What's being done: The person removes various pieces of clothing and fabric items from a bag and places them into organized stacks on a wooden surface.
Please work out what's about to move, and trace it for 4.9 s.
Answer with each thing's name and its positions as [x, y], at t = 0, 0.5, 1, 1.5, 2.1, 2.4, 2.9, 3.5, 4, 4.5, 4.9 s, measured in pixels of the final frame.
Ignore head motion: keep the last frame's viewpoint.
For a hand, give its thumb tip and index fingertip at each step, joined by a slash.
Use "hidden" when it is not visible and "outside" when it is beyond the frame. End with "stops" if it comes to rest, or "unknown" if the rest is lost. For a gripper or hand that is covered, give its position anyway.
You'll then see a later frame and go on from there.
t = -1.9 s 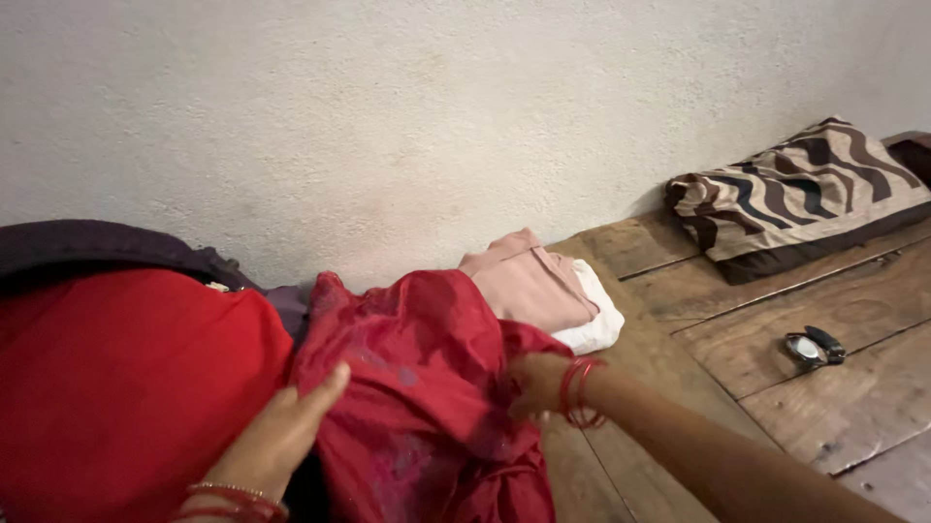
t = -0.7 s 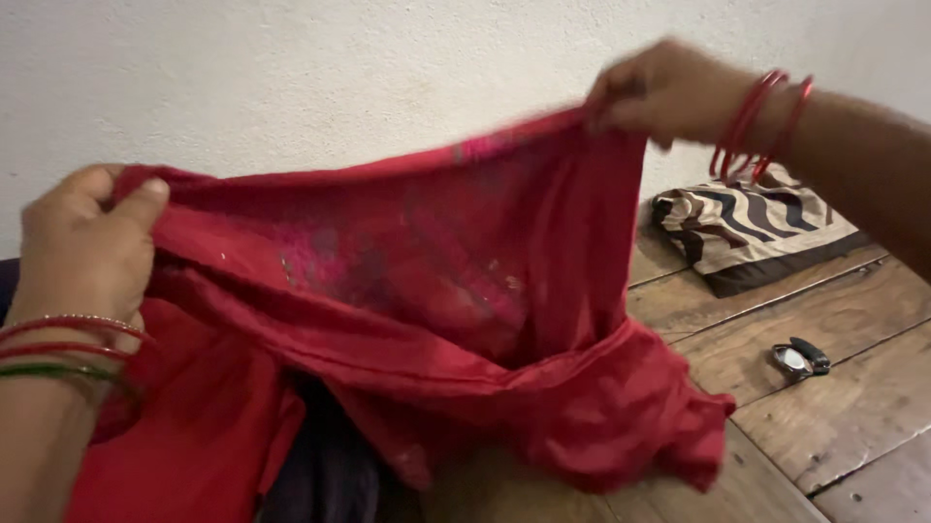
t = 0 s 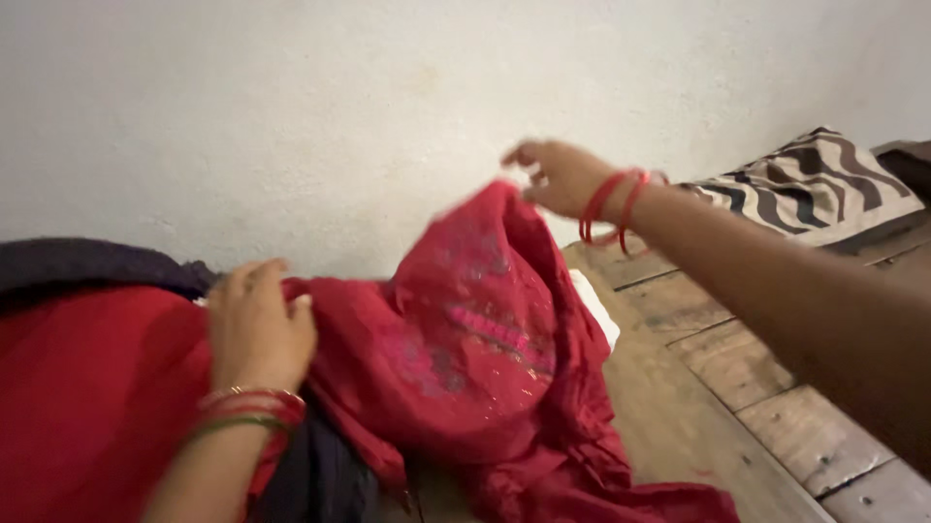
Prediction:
dark red embroidered tunic: [465, 349] [478, 375] [478, 367] [430, 394] [487, 362] [487, 206] [528, 367] [600, 344] [615, 329] [600, 257] [574, 269]
left hand: [304, 294]/[285, 268] [472, 479]/[447, 478] [416, 338]/[405, 359] [299, 318]/[302, 316] [289, 301]/[281, 339] [305, 219]/[318, 207] [355, 290]/[339, 288] [342, 334]/[313, 338] [550, 378]/[539, 397] [374, 112]/[404, 114] [294, 150]/[284, 171]
right hand: [523, 196]/[509, 163] [588, 361]/[607, 330] [588, 346]/[583, 346] [525, 357]/[537, 367] [641, 191]/[636, 224] [802, 33]/[737, 72] [741, 209]/[702, 234] [777, 206]/[753, 210] [764, 202]/[751, 233] outside/[905, 92] [863, 152]/[851, 154]

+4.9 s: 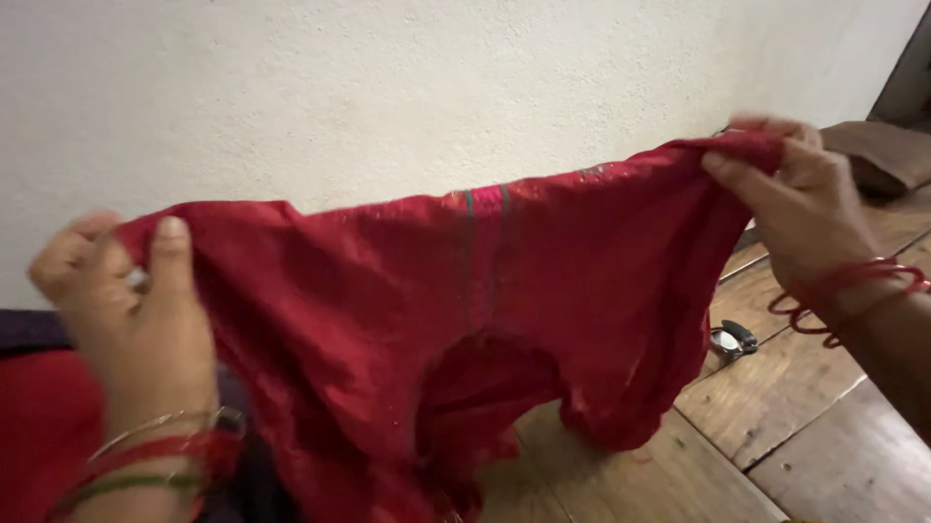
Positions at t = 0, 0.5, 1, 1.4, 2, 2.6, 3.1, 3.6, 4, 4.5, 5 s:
dark red embroidered tunic: [465, 305] [462, 357] [435, 344] [441, 312] [437, 184] [463, 247] [457, 293] [482, 318] [496, 305] [443, 353] [433, 393]
left hand: [163, 224]/[157, 244] [217, 258]/[210, 285] [433, 239]/[388, 174] [358, 206]/[347, 162] [444, 372]/[410, 359] [409, 380]/[332, 330] [392, 289]/[362, 252] [434, 327]/[436, 293] [463, 304]/[451, 245] [346, 266]/[394, 265] [316, 263]/[358, 266]
right hand: [712, 171]/[706, 172] [575, 213]/[578, 204] [394, 186]/[359, 199] [379, 182]/[402, 188] [345, 6]/[379, 1] [298, 45]/[342, 34] [276, 144]/[320, 108] [347, 188]/[400, 164] [367, 197]/[410, 185] [509, 279]/[462, 309] [481, 270]/[462, 276]

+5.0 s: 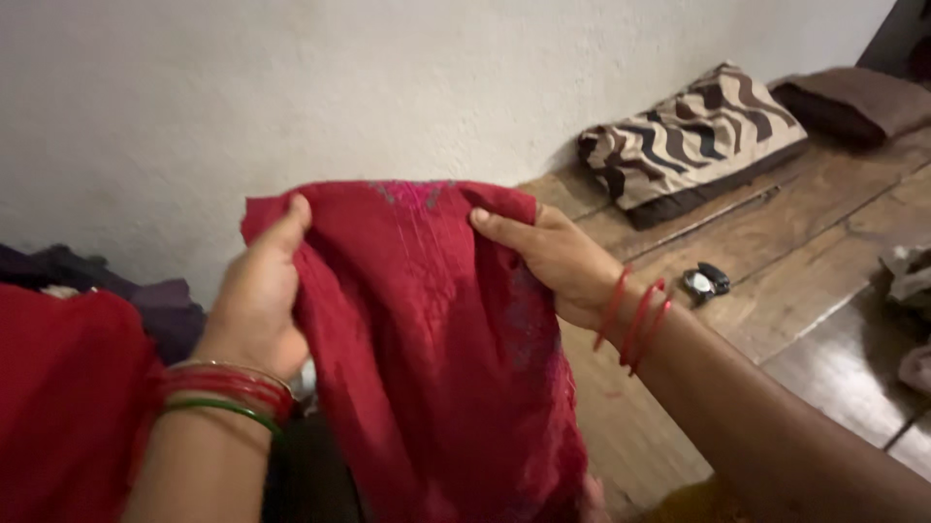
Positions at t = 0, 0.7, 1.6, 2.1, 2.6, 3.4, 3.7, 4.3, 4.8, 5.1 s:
dark red embroidered tunic: [429, 341] [443, 404] [421, 389] [449, 430] [442, 440] [397, 393] [421, 375] [367, 307] [414, 390] [435, 349]
left hand: [301, 203]/[348, 209] [390, 386]/[407, 386] [372, 369]/[384, 353] [379, 363]/[367, 342] [377, 424]/[354, 361] [274, 331]/[244, 327] [274, 286]/[253, 308] [347, 186]/[350, 175] [363, 217]/[364, 194] [370, 233]/[322, 212]
right hand: [479, 214]/[458, 222] [479, 415]/[475, 403] [462, 352]/[447, 329] [482, 359]/[488, 321] [498, 419]/[465, 349] [489, 270]/[502, 251] [460, 245]/[479, 231] [337, 178]/[333, 203] [355, 283]/[293, 106] [385, 259]/[428, 234]

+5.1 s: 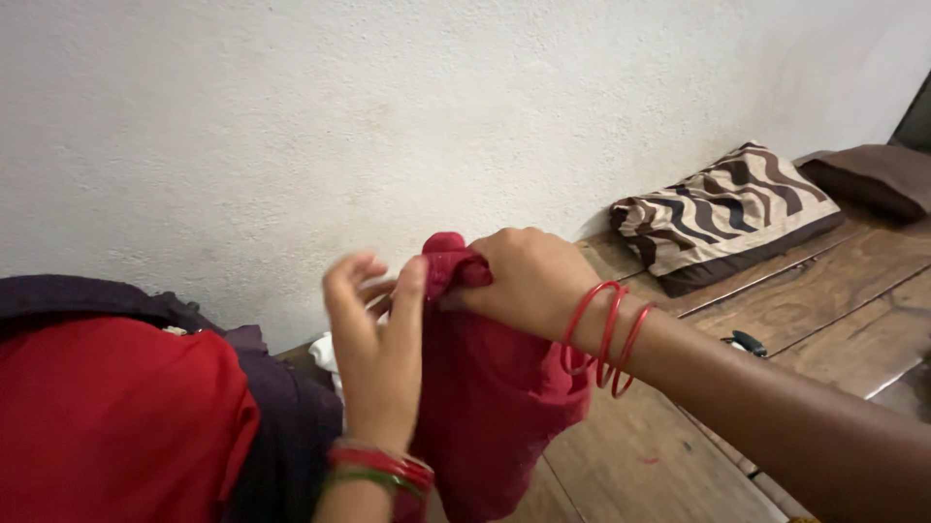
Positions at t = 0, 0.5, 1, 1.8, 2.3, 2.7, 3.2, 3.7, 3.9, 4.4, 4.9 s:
dark red embroidered tunic: [487, 378] [512, 396] [556, 399] [445, 460] [358, 294] [366, 331] [373, 343] [341, 353] stops
bright red garment: [119, 424] [119, 424] [119, 424] [119, 424] [119, 424] [119, 424] [119, 424] [119, 424] [119, 424] [119, 424] outside
left hand: [432, 278]/[389, 258] [503, 459]/[473, 384] outside/[576, 451] [460, 482]/[450, 449] [322, 328]/[290, 304] [398, 346]/[375, 336] [405, 346]/[377, 337] [428, 424]/[415, 388] [403, 420]/[394, 430] outside outside
right hand: [441, 300]/[475, 281] [456, 346]/[472, 361] [436, 284]/[449, 282] outside/[422, 407] [390, 332]/[373, 284] [384, 403]/[384, 348] [384, 393]/[387, 342] [406, 435]/[383, 377] [418, 425]/[389, 377] outside/[70, 440] outside/[116, 416]

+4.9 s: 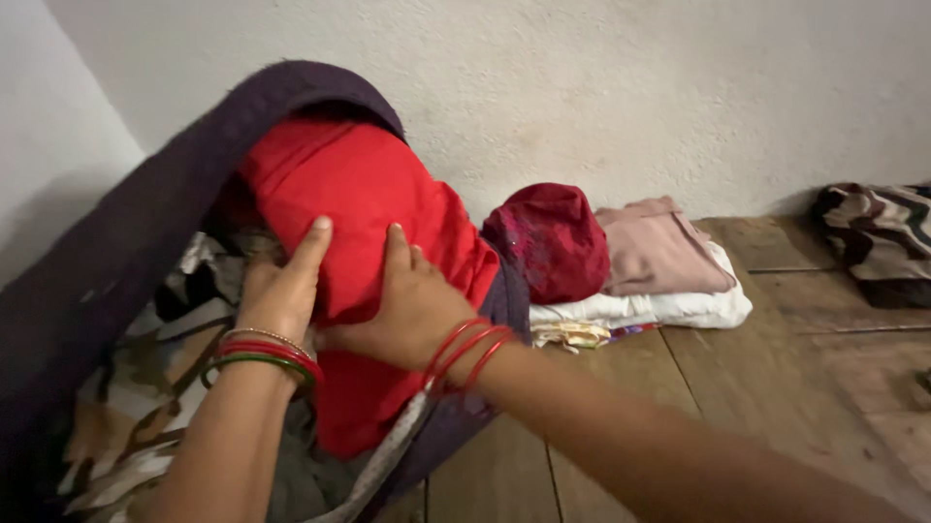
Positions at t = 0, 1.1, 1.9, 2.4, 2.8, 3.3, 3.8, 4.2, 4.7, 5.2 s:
bright red garment: [364, 261] [585, 201] [577, 245] [575, 279] [572, 256] [574, 262] [562, 260] [569, 261] [586, 254] [584, 253]
left hand: [321, 227]/[295, 251] [519, 130]/[524, 90] [602, 152]/[609, 140] [567, 301]/[576, 256] [622, 276]/[583, 213] [603, 297]/[576, 240] [634, 303]/[614, 245] [629, 307]/[609, 250] [592, 310]/[558, 247] [581, 319]/[548, 265]
right hand: [322, 344]/[407, 226] [680, 94]/[596, 76] [671, 167]/[639, 140] [616, 289]/[586, 253] [601, 243]/[614, 193] [598, 268]/[629, 224] [625, 289]/[654, 240] [629, 288]/[656, 243] [583, 285]/[593, 239] [567, 284]/[579, 243]

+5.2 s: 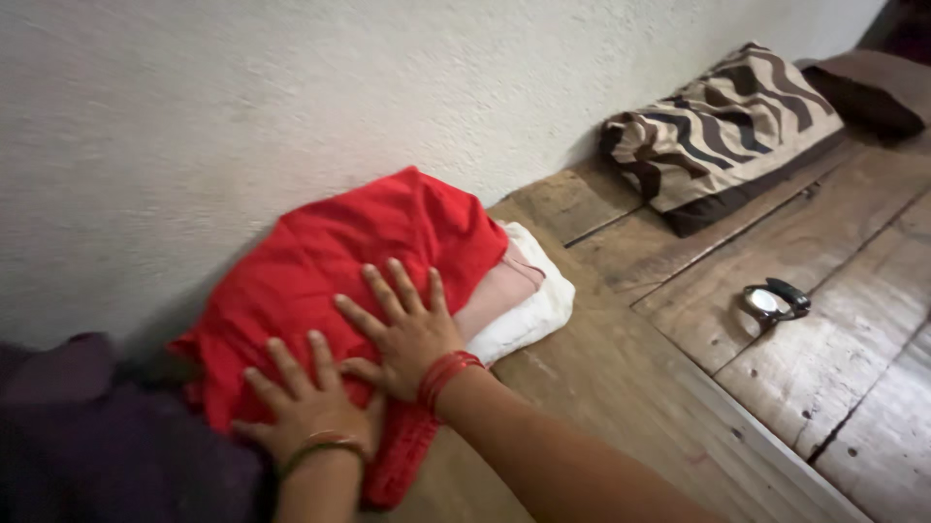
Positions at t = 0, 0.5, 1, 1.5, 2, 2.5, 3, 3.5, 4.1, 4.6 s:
bright red garment: [356, 298] [242, 354] stops
black and cream patterned garment: outside outside outside outside outside outside outside [276, 397] [389, 265] [384, 261]
left hand: [388, 394]/[312, 335] outside outside outside outside unknown
right hand: [340, 366]/[338, 293] [393, 439]/[380, 366] outside outside outside outside unknown

